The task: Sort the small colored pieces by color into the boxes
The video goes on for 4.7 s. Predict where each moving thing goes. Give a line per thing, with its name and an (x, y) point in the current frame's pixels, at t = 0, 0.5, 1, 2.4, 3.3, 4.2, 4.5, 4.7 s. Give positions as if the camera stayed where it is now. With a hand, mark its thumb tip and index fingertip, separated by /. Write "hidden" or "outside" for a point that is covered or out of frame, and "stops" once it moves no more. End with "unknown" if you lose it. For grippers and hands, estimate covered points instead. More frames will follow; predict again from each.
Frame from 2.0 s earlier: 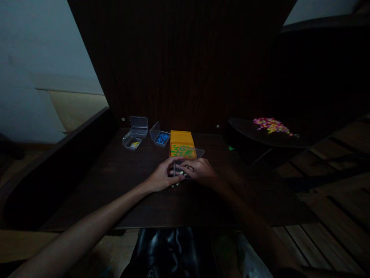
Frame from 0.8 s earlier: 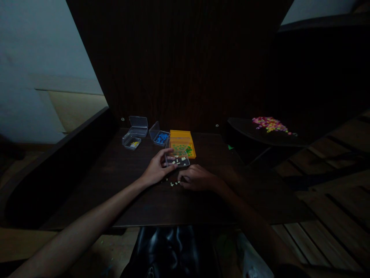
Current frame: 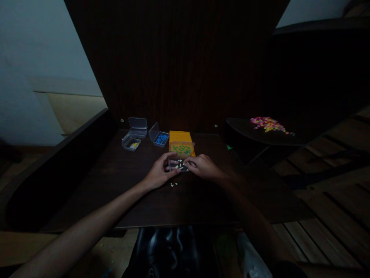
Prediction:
clear hinged plastic box with white pieces: (180, 163) (179, 163) (176, 160) (172, 160) stops
left hand: (181, 171)/(178, 155) (181, 170)/(178, 154) (177, 165)/(172, 150) (177, 169)/(173, 151) (174, 166)/(170, 148) stops
right hand: (187, 165)/(184, 164) (186, 163)/(183, 162) (178, 185)/(177, 184) (175, 161)/(174, 160) (176, 185)/(170, 184) (174, 186)/(171, 185) stops

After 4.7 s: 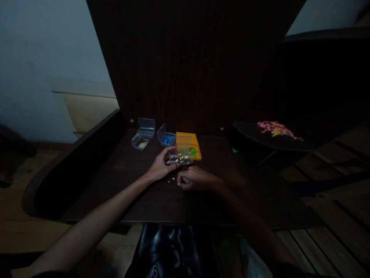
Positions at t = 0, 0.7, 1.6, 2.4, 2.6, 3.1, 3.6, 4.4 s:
right hand: (182, 186)/(180, 185) (176, 162)/(176, 160) (183, 163)/(176, 161) (177, 183)/(174, 180) (174, 184)/(173, 181) (183, 163)/(181, 162) (187, 157)/(186, 156) (187, 157)/(185, 157)

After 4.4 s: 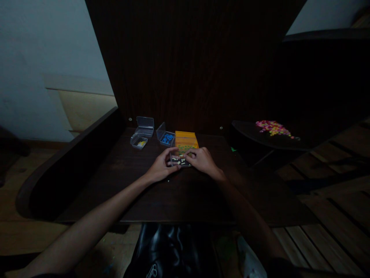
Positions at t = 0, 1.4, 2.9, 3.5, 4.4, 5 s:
clear hinged plastic box with white pieces: (180, 159) (178, 156) (182, 158) (180, 158) (173, 149) (138, 150)
left hand: (182, 167)/(179, 150) (178, 163)/(175, 148) (181, 166)/(178, 149) (181, 166)/(178, 148) (173, 158)/(169, 142) (138, 160)/(130, 146)
right hand: (186, 156)/(184, 156) (172, 181)/(170, 179) (189, 151)/(187, 153) (190, 158)/(186, 155) (198, 147)/(191, 147) (187, 156)/(182, 155)

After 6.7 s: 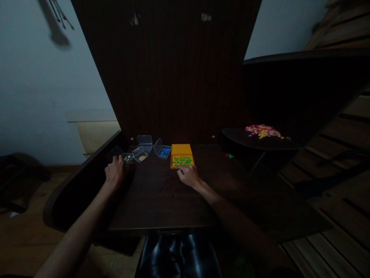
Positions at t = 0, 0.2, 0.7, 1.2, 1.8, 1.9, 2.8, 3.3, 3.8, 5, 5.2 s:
clear hinged plastic box: (145, 144) (145, 144) (145, 144) (145, 144) (139, 136) (137, 132) (180, 163) (181, 160) (163, 149) (169, 154) (169, 153)
left hand: (132, 162)/(122, 159) (136, 156)/(129, 151) (137, 147)/(132, 151) (143, 147)/(139, 148) (132, 139)/(130, 142) (130, 135)/(128, 137) (170, 163)/(171, 164) (174, 169)/(175, 156) (162, 157)/(159, 146) (167, 161)/(165, 150) (167, 161)/(165, 150)
right hand: (179, 170)/(175, 170) (178, 170)/(174, 170) (179, 170)/(175, 170) (184, 165)/(178, 166) (187, 162)/(180, 164) (188, 162)/(181, 164) (188, 157)/(186, 166) (190, 154)/(187, 165) (188, 166)/(186, 171) (168, 198)/(161, 190) (172, 192)/(167, 188)

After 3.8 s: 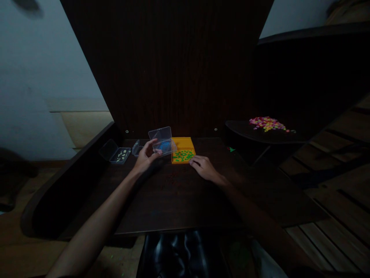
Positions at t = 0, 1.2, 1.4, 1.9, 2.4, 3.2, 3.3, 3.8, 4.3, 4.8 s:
clear hinged plastic box: (162, 144) (170, 149) (169, 148) (169, 148) (170, 149) stops
left hand: (162, 153)/(158, 140) (168, 157)/(165, 145) (168, 157)/(165, 145) (168, 157)/(165, 144) (169, 158)/(165, 146) (170, 160)/(167, 146) stops
right hand: (190, 162)/(188, 166) (170, 196)/(161, 187) (174, 189)/(169, 185) (173, 194)/(166, 183) (177, 190)/(170, 179) (188, 186)/(181, 175) (188, 186)/(181, 175) (186, 183)/(181, 177) (188, 180)/(186, 178) (190, 177)/(190, 178)

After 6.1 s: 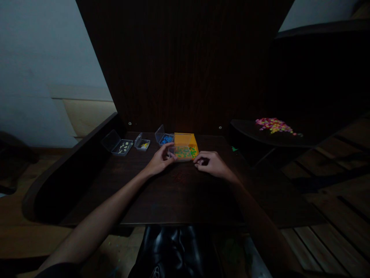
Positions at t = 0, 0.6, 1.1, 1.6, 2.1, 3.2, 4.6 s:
clear hinged plastic box: (179, 151) (190, 160) stops
left hand: (177, 159)/(175, 145) (189, 169)/(187, 153) stops
right hand: (196, 166)/(194, 164) (191, 162)/(187, 161) (193, 161)/(188, 160) (193, 161)/(189, 160) (191, 163)/(185, 163) (192, 162)/(187, 159) (196, 159)/(192, 158)

